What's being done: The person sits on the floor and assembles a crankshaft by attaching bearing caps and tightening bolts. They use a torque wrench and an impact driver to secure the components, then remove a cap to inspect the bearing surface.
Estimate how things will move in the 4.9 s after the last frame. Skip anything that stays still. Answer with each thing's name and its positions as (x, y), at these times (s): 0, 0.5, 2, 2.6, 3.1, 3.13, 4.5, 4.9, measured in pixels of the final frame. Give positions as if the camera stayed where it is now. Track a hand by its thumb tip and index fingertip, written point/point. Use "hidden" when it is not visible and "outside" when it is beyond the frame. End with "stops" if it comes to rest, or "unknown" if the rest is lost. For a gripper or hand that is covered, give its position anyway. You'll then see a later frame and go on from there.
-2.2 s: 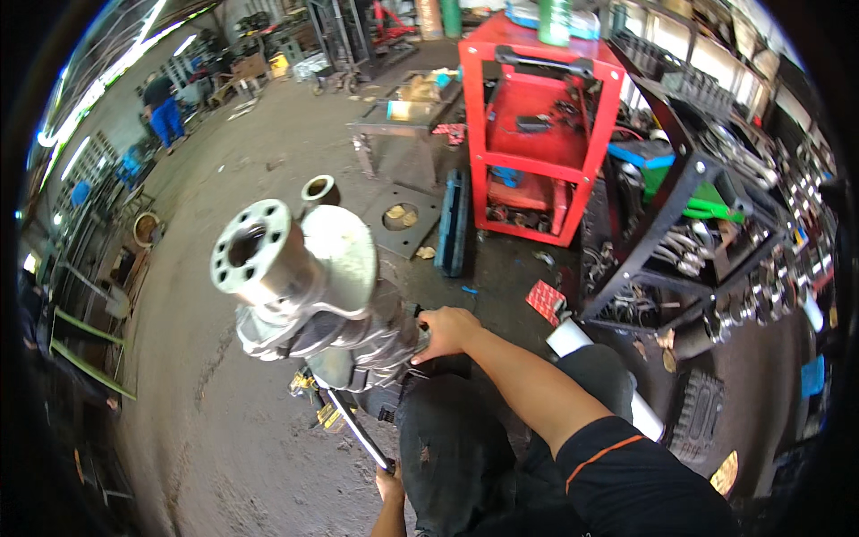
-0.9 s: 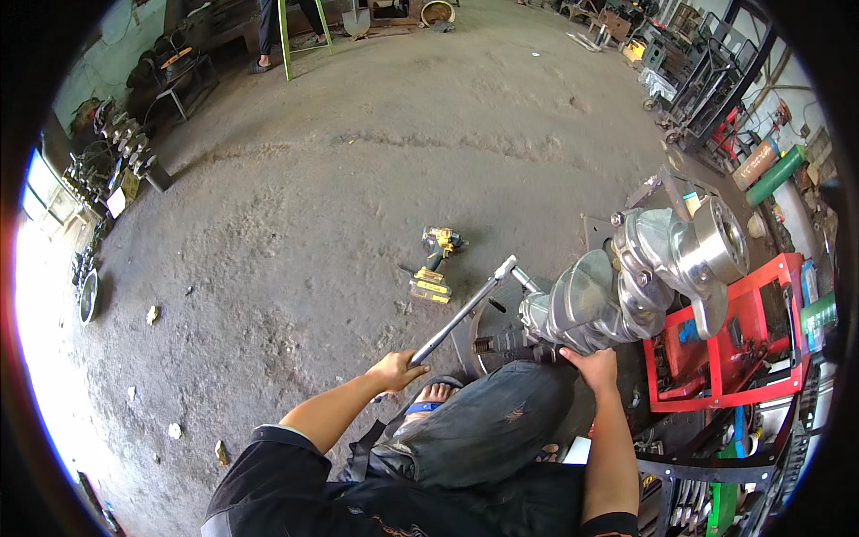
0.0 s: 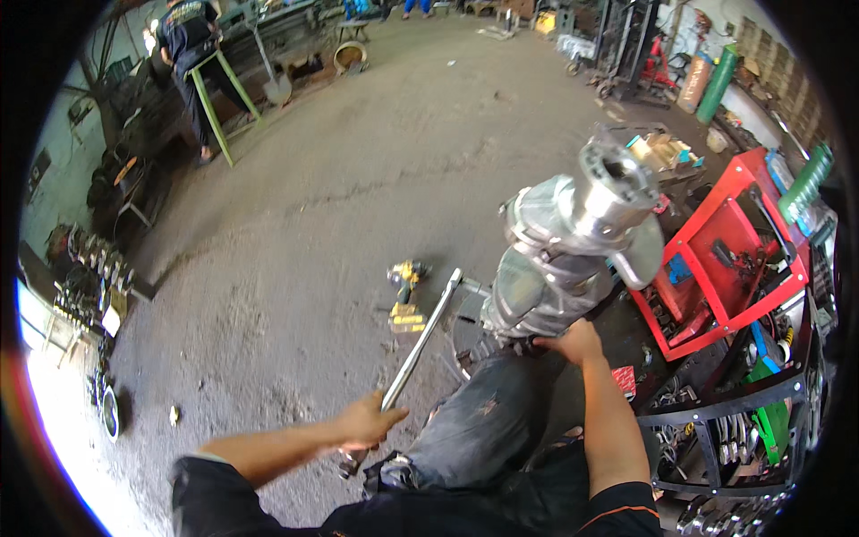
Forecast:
long chrome torque wrench: (416, 353) (438, 347) (428, 347) (420, 347) (428, 354) (430, 353) (420, 359) (410, 358)
left hand: (408, 408)/(386, 418) (424, 399)/(409, 395) (419, 369)/(411, 396) (431, 350)/(424, 373) (429, 388)/(415, 383) (432, 387)/(418, 381) (411, 435)/(389, 444) (393, 446)/(370, 432)

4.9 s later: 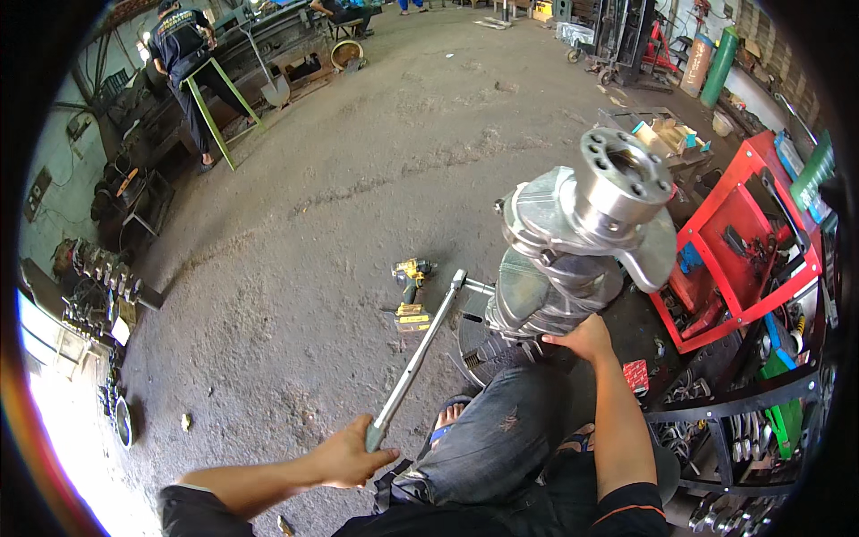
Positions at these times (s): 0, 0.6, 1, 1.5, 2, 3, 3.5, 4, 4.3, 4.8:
long chrome torque wrench: (413, 362) (432, 364) (417, 359) (303, 321) (368, 344) (433, 298) (430, 297) (409, 325) (396, 320) (345, 391)
deep steel socket: (483, 289) (492, 289) (470, 291) (344, 186) (406, 246) (498, 233) (489, 234) (484, 217) (473, 206) (485, 233)
left hand: (397, 452)/(375, 438) (415, 441)/(401, 427) (395, 445)/(393, 430) (350, 428)/(340, 420) (400, 404)/(393, 424) (446, 359)/(432, 375) (456, 352)/(443, 369) (404, 407)/(406, 419) (405, 426)/(388, 445) (341, 531)/outside
right hand: (547, 342)/(562, 319) (551, 339)/(567, 304) (548, 339)/(564, 304) (643, 230)/(635, 232) (673, 180)/(655, 195) (683, 219)/(664, 237) (676, 220)/(661, 236) (666, 219)/(654, 232) (659, 218)/(648, 226) (665, 213)/(652, 218)

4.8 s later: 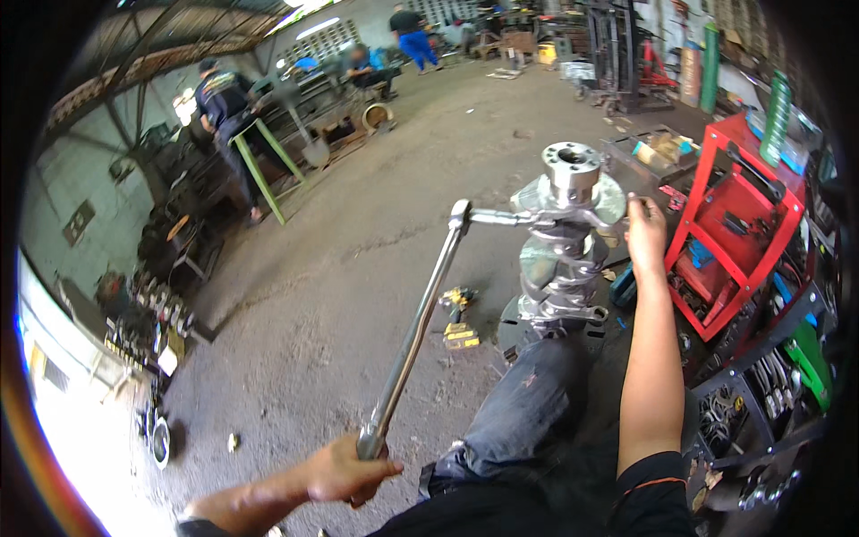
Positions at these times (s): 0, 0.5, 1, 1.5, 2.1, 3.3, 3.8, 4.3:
long chrome torque wrench: (413, 336) (458, 311) (467, 297) (449, 307) (416, 329) (432, 328) (456, 323) (459, 317)
deep steel socket: (501, 217) (499, 223) (493, 235) (498, 220) (512, 219) (509, 222) (512, 221) (517, 234)
left hand: (399, 467)/(368, 482) (478, 395)/(462, 403) (494, 354)/(480, 361) (461, 403)/(446, 413) (367, 477)/(359, 453) (407, 459)/(404, 449) (456, 434)/(449, 425) (463, 396)/(457, 407)

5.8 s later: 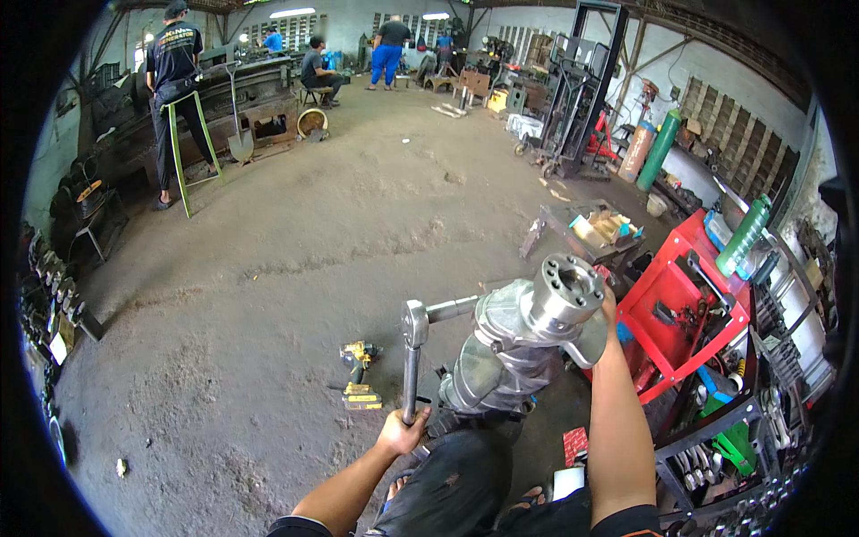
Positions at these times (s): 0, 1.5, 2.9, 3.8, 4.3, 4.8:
long chrome torque wrench: (411, 376) (372, 458) (356, 461) (359, 482) (374, 509) (350, 465)
deep steel socket: (463, 306) (518, 325) (478, 323) (394, 430) (407, 486) (461, 477)
left hand: (429, 413)/(418, 431) outside/(292, 531) outside/(323, 511) (354, 480)/(366, 495) (386, 502)/(391, 506) (359, 466)/(347, 465)
right hand: (585, 275)/(574, 276) (580, 306)/(576, 306) (605, 302)/(596, 300) (412, 462)/(395, 421) (411, 488)/(406, 473) (456, 485)/(464, 471)

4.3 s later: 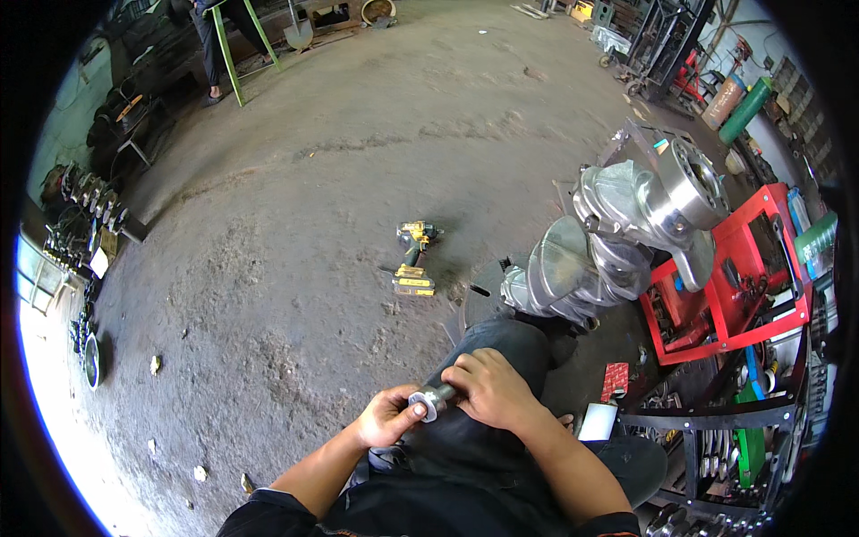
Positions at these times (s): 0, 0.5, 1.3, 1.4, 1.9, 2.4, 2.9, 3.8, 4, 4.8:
long chrome torque wrench: (407, 413) (389, 355) (411, 352) stops
yellow and black impact driver: (413, 256) (413, 256) (415, 265) (414, 280) (380, 260) (455, 300) (496, 359) (506, 370) (480, 351) (432, 295)
deep steel socket: (448, 392) (510, 391) (590, 434) (588, 434) (575, 413) (628, 388) (626, 380) (612, 381) (614, 356) (544, 243)
left hand: (421, 407)/(425, 412) (398, 358)/(385, 356) (417, 281)/(400, 276) (420, 294)/(407, 293) (388, 275)/(387, 262) (481, 339)/(480, 301) (495, 393)/(505, 377) (518, 413)/(536, 388) (494, 399)/(506, 372) (465, 331)/(455, 287)
right hand: (452, 394)/(451, 376) (503, 401)/(515, 385) (582, 444)/(591, 428) (580, 444)/(591, 426) (553, 428)/(568, 410) (599, 388)/(619, 391) (614, 369)/(632, 385) (582, 386)/(617, 356) (664, 379)/(747, 303) (681, 188)/(676, 173)

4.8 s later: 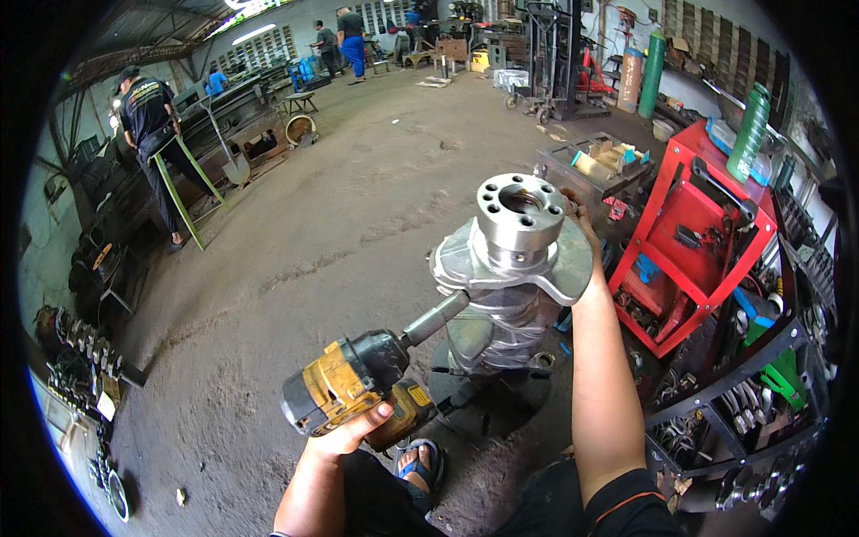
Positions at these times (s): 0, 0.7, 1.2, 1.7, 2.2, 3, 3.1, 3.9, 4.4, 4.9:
yellow and black impact driver: (352, 387) (353, 385) (383, 429) (406, 455) (387, 418) (349, 348) (351, 350) (342, 399) (417, 447) (408, 432)
deep steel socket: (436, 317) (434, 314) (489, 396) (502, 405) (480, 386) (413, 274) (412, 274) (458, 373) (510, 430) (469, 434)
left hand: (386, 408)/(377, 376) (367, 400)/(378, 362) (398, 471)/(396, 404) (431, 476)/(423, 412) (406, 450)/(400, 410) (383, 357)/(376, 334) (383, 355)/(383, 341) (356, 441)/(373, 391) (425, 482)/(441, 422) (398, 467)/(421, 409)
right hand: (566, 202)/(559, 189) (573, 203)/(568, 195) (523, 373)/(498, 374) (533, 372)/(520, 375) (551, 364)/(539, 377) (582, 200)/(553, 194) (583, 199)/(553, 193) (574, 362)/(552, 379) (544, 410)/(531, 415) (481, 406)/(469, 422)

